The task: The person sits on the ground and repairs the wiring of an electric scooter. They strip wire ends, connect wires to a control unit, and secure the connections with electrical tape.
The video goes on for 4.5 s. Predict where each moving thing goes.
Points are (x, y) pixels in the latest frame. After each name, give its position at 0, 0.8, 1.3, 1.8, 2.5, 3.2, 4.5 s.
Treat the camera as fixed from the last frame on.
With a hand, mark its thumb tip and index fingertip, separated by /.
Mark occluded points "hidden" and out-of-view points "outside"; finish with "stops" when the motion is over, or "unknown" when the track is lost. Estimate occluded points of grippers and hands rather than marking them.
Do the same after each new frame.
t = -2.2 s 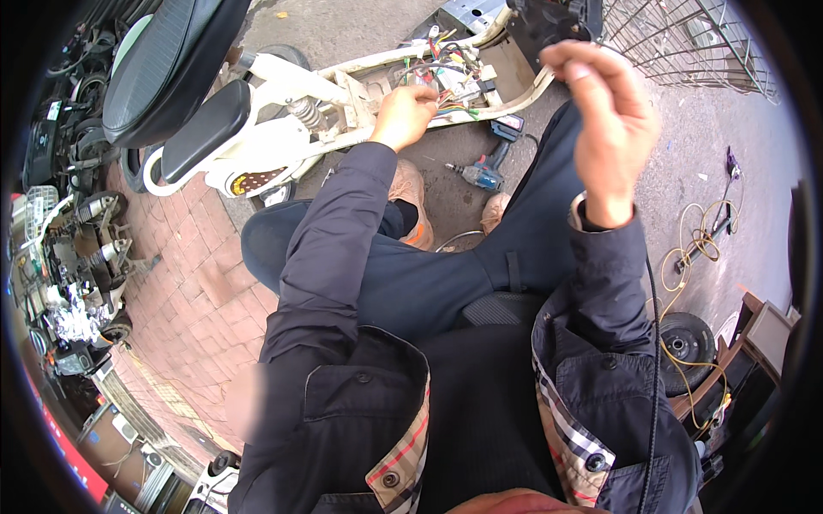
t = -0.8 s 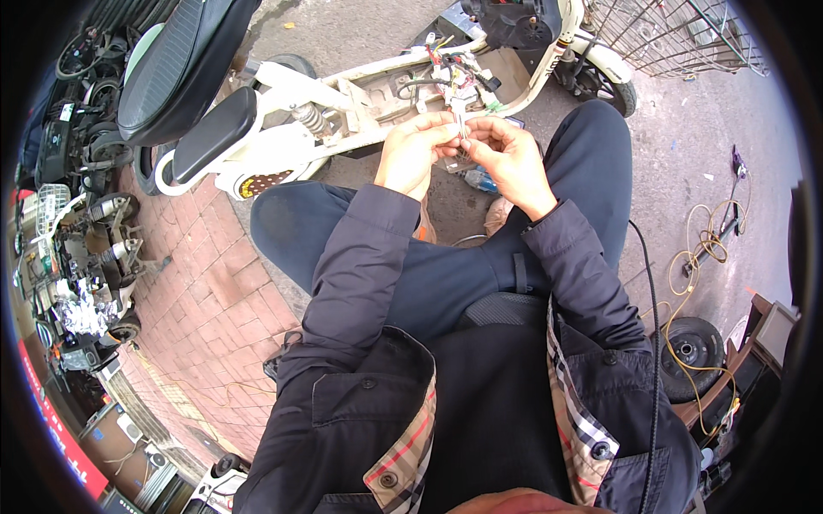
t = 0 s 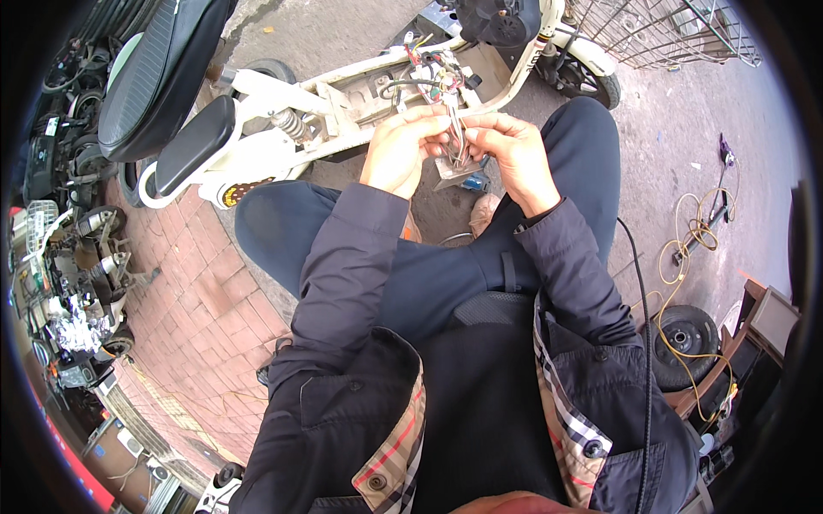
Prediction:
wiring harness with white plug: (457, 126) (446, 145) (451, 133) (450, 144) (454, 143) stops
control unit with colored wires: (458, 166) (453, 184) (460, 162) stops
left hand: (440, 120)/(448, 115) (440, 131)/(447, 123) (441, 132)/(449, 114) (443, 145)/(451, 129) (441, 136)/(450, 131) stops
right hand: (472, 133)/(462, 122) (455, 175)/(453, 172) (479, 131)/(472, 122) (456, 141)/(451, 139) (464, 136)/(457, 135) stops

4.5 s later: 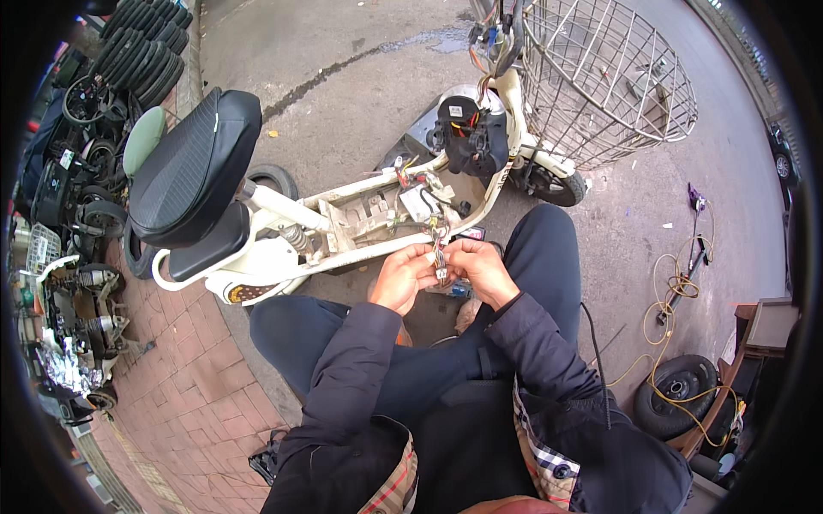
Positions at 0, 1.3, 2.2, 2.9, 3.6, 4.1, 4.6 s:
wiring harness with white plug: (440, 260) (438, 240) (438, 246) stops
handlebar cable bundle with blue connector: (489, 54) (496, 47) (512, 60) (490, 61) (483, 52) (489, 52) (489, 59)
left hand: (430, 253)/(436, 252) (433, 243)/(440, 241) (427, 241)/(437, 241) (425, 239)/(435, 238) stops
right hand: (448, 255)/(444, 254) (450, 60)/(469, 42) (523, 81)/(502, 70) (506, 77)/(483, 61) (509, 65)/(482, 50) (527, 64)/(493, 57) (524, 73)/(492, 61)

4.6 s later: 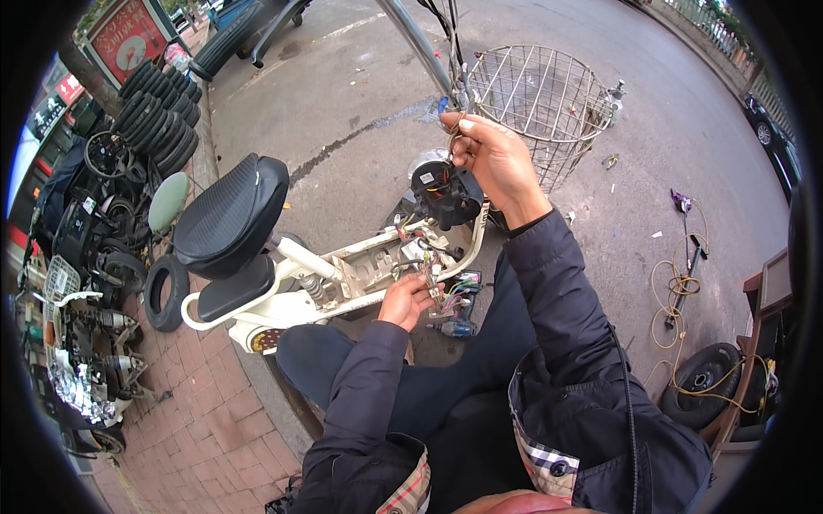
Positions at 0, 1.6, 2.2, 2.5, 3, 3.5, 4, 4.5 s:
wiring harness with white plug: (431, 280) (416, 272) stops
handlebar cable bundle with blue connector: (454, 121) (460, 128) (463, 137) (467, 127) (461, 120) (459, 120) (459, 120) (452, 120)
left hand: (422, 276)/(431, 273) (406, 271)/(413, 264) (408, 268)/(413, 260) (409, 263)/(416, 255) (413, 264)/(415, 258) stops
right hand: (466, 124)/(445, 121) (472, 121)/(456, 118) (473, 128)/(460, 115) (476, 132)/(468, 112) (471, 128)/(463, 120) (469, 128)/(458, 122) (465, 127)/(456, 125) (458, 129)/(450, 120)

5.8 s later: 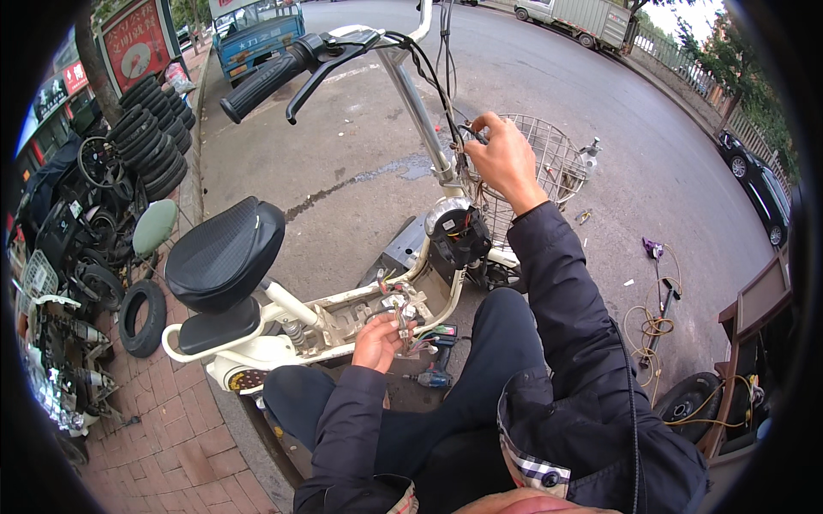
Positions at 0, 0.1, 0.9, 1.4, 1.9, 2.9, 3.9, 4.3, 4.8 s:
handlebar cable bundle with blue connector: (471, 134) (475, 130) (486, 120) (474, 123) (461, 158) (456, 166) stops
right hand: (477, 142)/(484, 130) (484, 126)/(492, 124) (486, 97)/(472, 91) (475, 107)/(460, 94) (485, 145)/(465, 126) (465, 179)/(464, 139) (474, 173)/(471, 134) stops

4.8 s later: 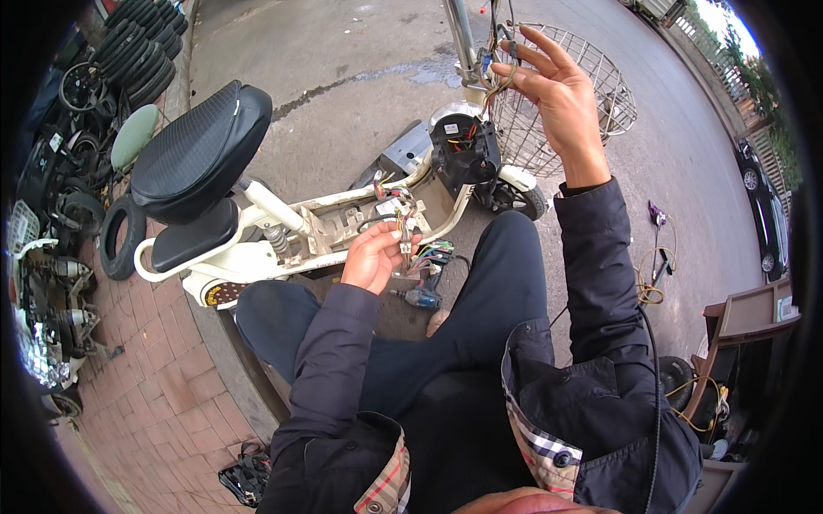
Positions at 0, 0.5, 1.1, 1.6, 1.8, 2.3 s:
handlebar cable bundle with blue connector: (503, 64) (505, 64) (505, 73) (496, 99) (494, 102) hidden
right hand: (521, 74)/(521, 31) (525, 75)/(523, 32) (526, 73)/(526, 30) (524, 73)/(529, 31) (529, 76)/(534, 33) (492, 163)/(491, 138)

